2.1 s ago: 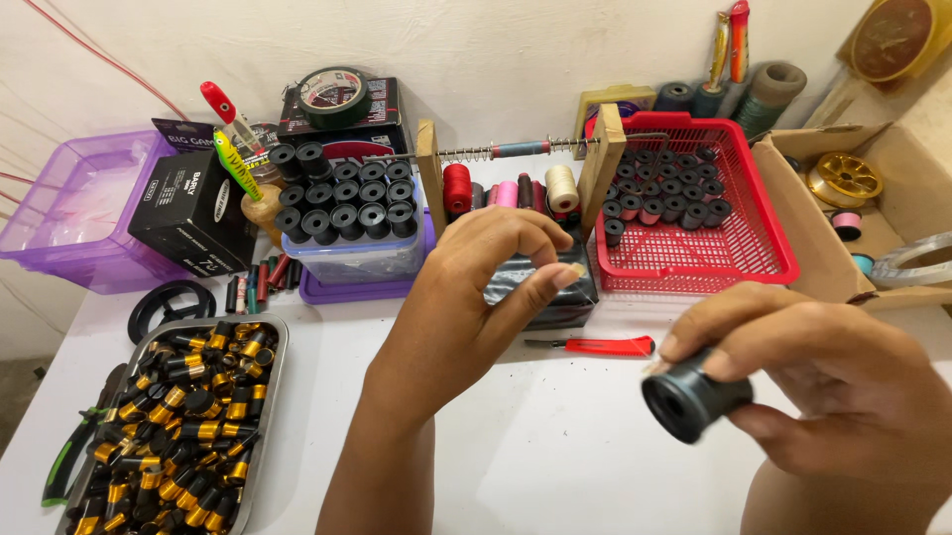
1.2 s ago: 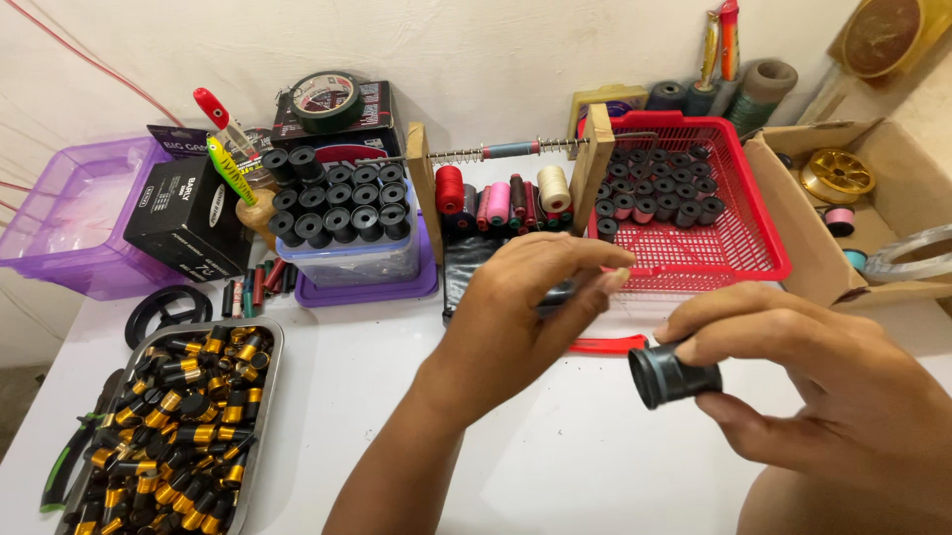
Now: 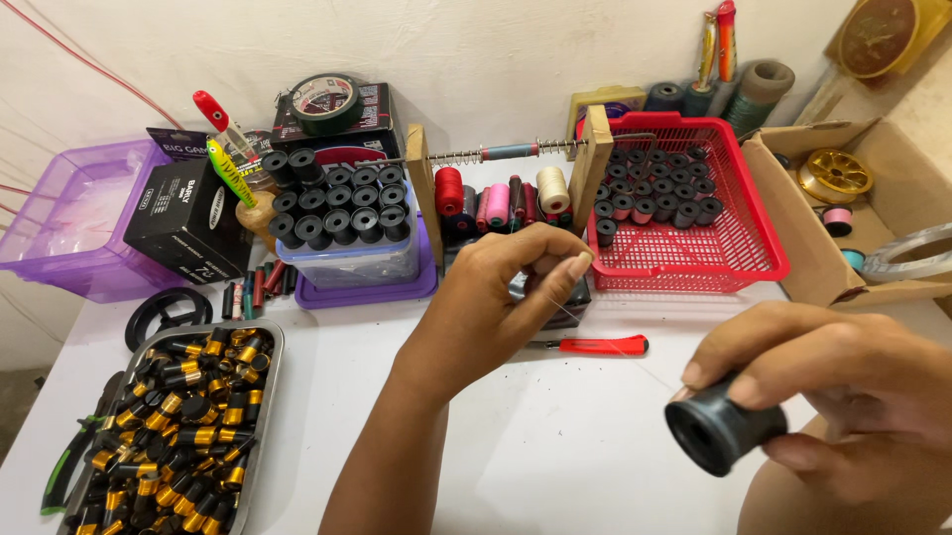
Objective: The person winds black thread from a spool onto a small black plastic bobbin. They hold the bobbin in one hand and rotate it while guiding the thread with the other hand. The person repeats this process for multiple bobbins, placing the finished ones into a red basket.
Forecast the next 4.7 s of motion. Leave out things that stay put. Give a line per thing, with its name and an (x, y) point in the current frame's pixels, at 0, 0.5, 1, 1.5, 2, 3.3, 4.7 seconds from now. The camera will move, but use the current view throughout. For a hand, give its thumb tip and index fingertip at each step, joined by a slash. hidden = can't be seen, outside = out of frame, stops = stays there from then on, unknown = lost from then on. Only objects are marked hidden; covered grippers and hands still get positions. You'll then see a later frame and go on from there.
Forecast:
small black plastic bobbin: (723, 425) (778, 190) (660, 221) (590, 291) (589, 313) (774, 215) (594, 304)
left hand: (585, 266)/(587, 266) (623, 369)/(625, 304) (584, 331)/(580, 328) (508, 257)/(509, 251) (510, 231)/(510, 233) (611, 367)/(603, 330) (519, 255)/(516, 252)
right hand: (775, 446)/(743, 396) (831, 214)/(821, 177) (682, 235)/(688, 208) (605, 325)/(591, 284) (616, 339)/(590, 293) (826, 243)/(825, 193) (622, 330)/(597, 291)

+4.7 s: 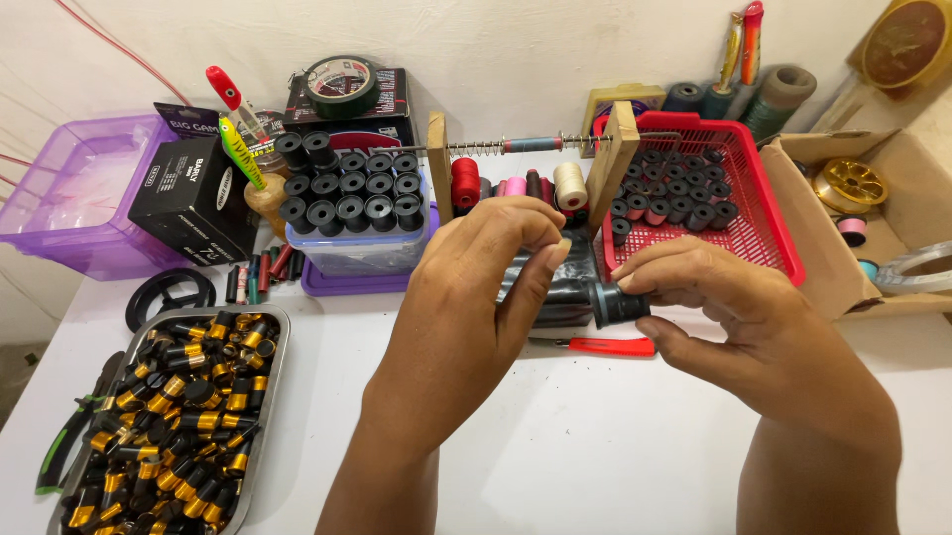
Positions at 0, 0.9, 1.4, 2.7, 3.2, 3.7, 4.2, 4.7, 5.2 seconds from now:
small black plastic bobbin: (620, 305) (807, 393) (784, 212) (632, 348) (782, 424) (835, 207) (698, 216) (612, 278) (604, 310)
left hand: (556, 252)/(551, 249) (612, 280)/(590, 304) (665, 396)/(650, 329) (552, 232)/(548, 243) (587, 257)/(580, 286) (625, 365)/(607, 314) (605, 360)/(596, 357) (538, 272)/(534, 268) (534, 233)/(538, 229)
right hand: (648, 333)/(625, 292) (882, 418)/(851, 350) (830, 233)/(817, 191) (659, 376)/(638, 336) (857, 451)/(818, 389) (893, 236)/(878, 185) (718, 240)/(727, 204) (630, 313)/(617, 266) (632, 335)/(609, 303)

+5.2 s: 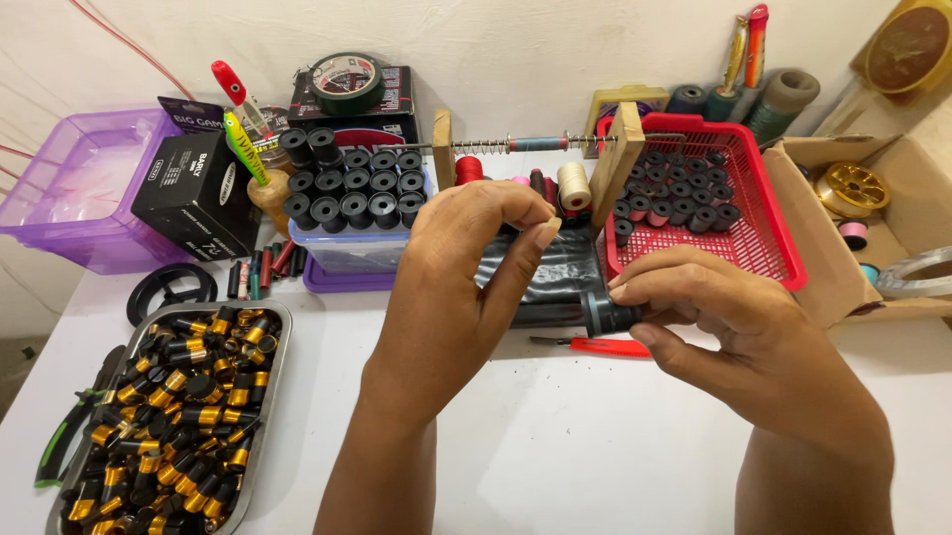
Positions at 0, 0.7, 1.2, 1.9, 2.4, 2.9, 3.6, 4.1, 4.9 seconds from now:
small black plastic bobbin: (610, 311) (802, 405) (777, 216) (639, 264) (625, 286) (652, 322) (858, 257) (753, 207) (597, 305)
left hand: (543, 232)/(546, 228) (613, 277)/(604, 279) (676, 398)/(662, 332) (605, 298)/(595, 299) (586, 256)/(582, 256) (595, 249)/(583, 249) (662, 373)/(640, 281) (659, 422)/(648, 361) (556, 244)/(544, 253)
right hand: (638, 336)/(615, 303) (892, 421)/(853, 369) (823, 229)/(813, 194) (659, 291)/(654, 243) (644, 316)/(631, 269) (683, 346)/(670, 306) (922, 289)/(905, 229) (795, 219)/(794, 187) (616, 328)/(602, 289)

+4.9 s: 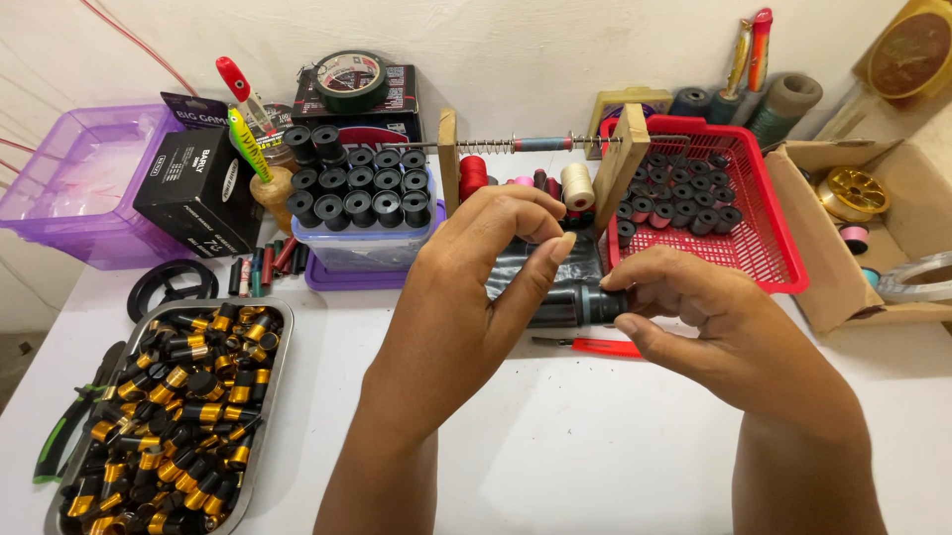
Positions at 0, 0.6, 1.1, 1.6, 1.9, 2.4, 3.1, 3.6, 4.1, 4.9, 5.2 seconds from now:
small black plastic bobbin: (601, 305) (605, 308) (661, 347) (838, 255) (774, 208) (644, 252) (621, 288) (649, 296) (708, 260) (675, 242) (676, 244)
left hand: (563, 242)/(551, 251) (555, 228)/(548, 236) (582, 244)/(573, 254) (633, 308)/(626, 310) (656, 374)/(642, 337) (616, 317)/(601, 323) (580, 248)/(573, 252) (604, 245)/(596, 258) (649, 262)/(669, 239) (651, 256)/(644, 234) (650, 257)/(644, 239)
right hand: (619, 327)/(605, 288) (623, 332)/(608, 296) (704, 372)/(683, 324) (908, 286)/(885, 226) (812, 221)/(811, 189) (664, 284)/(660, 245) (627, 318)/(625, 285) (662, 330)/(662, 293) (726, 288)/(731, 235) (652, 262)/(670, 219) (653, 267)/(673, 222)

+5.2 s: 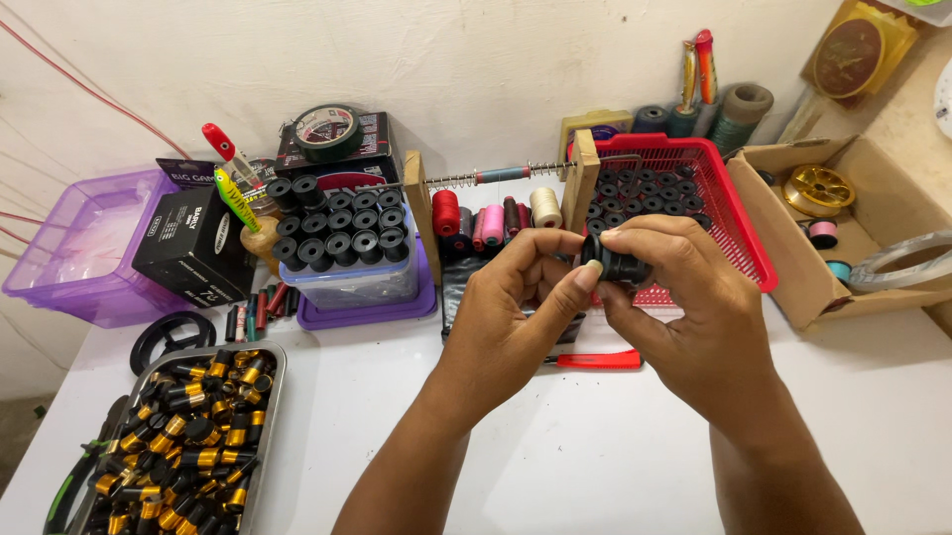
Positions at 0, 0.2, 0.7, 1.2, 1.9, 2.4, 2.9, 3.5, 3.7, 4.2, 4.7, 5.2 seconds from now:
small black plastic bobbin: (616, 260) (613, 261) (606, 275) (613, 257) (623, 243) (618, 248) (616, 253) (607, 262) (603, 267) (598, 271) (589, 274) (575, 282)
left hand: (590, 275)/(588, 258) (582, 267)/(583, 266) (578, 267)/(572, 287) (581, 267)/(572, 296) (585, 295)/(586, 293) (583, 299)/(587, 298) (581, 304)/(582, 300) (567, 295)/(576, 286) (561, 289)/(570, 282) (555, 285)/(564, 280) (545, 274)/(557, 273) (534, 254)/(539, 261)
right hand: (602, 283)/(610, 240) (590, 288)/(603, 235) (592, 299)/(600, 252) (603, 295)/(626, 210) (617, 271)/(622, 213) (614, 268)/(609, 230) (605, 273)/(604, 224) (614, 280)/(599, 235) (614, 284)/(600, 252) (595, 308)/(594, 251) (578, 304)/(584, 255) (588, 315)/(572, 260)

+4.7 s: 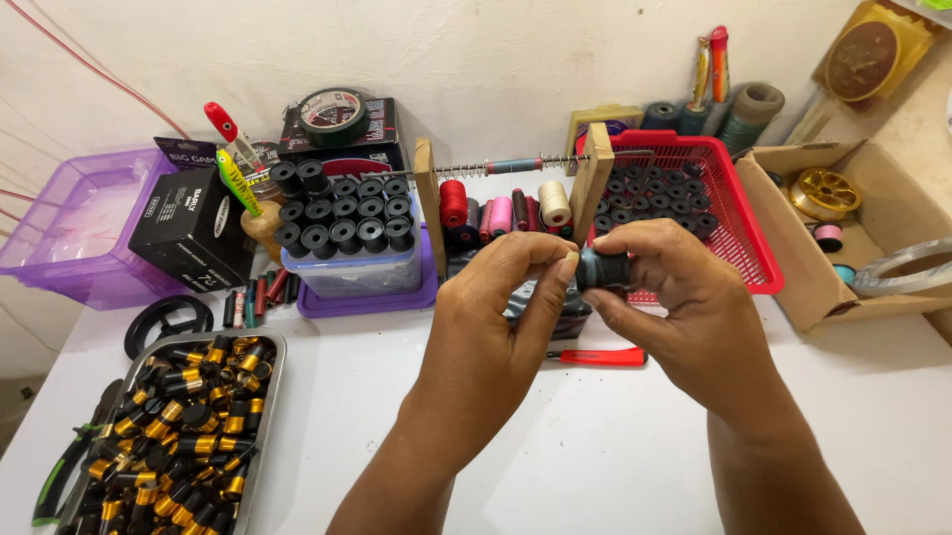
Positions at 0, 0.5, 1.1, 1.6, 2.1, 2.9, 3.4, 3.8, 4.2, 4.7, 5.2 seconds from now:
small black plastic bobbin: (602, 269) (587, 276) (622, 250) (640, 241) (639, 230) (619, 246) (598, 272) (605, 280) (626, 238) stops
left hand: (563, 267)/(575, 266) (551, 246)/(555, 254) (578, 251)/(587, 254) (599, 272)/(611, 231) (609, 281)/(614, 270) (591, 271)/(591, 269) (579, 259)/(576, 264) (575, 247)/(570, 263) (592, 265)/(604, 217) (597, 280)/(601, 217) (595, 287)/(596, 229)
right hand: (590, 299)/(599, 249) (600, 311)/(584, 255) (649, 269)/(638, 222) (634, 266)/(648, 218) (645, 244)/(641, 209) (604, 279)/(617, 224) (593, 305)/(589, 248) (626, 296)/(612, 254) (647, 246)/(637, 216) (622, 261)/(627, 222) (641, 252)/(629, 217)

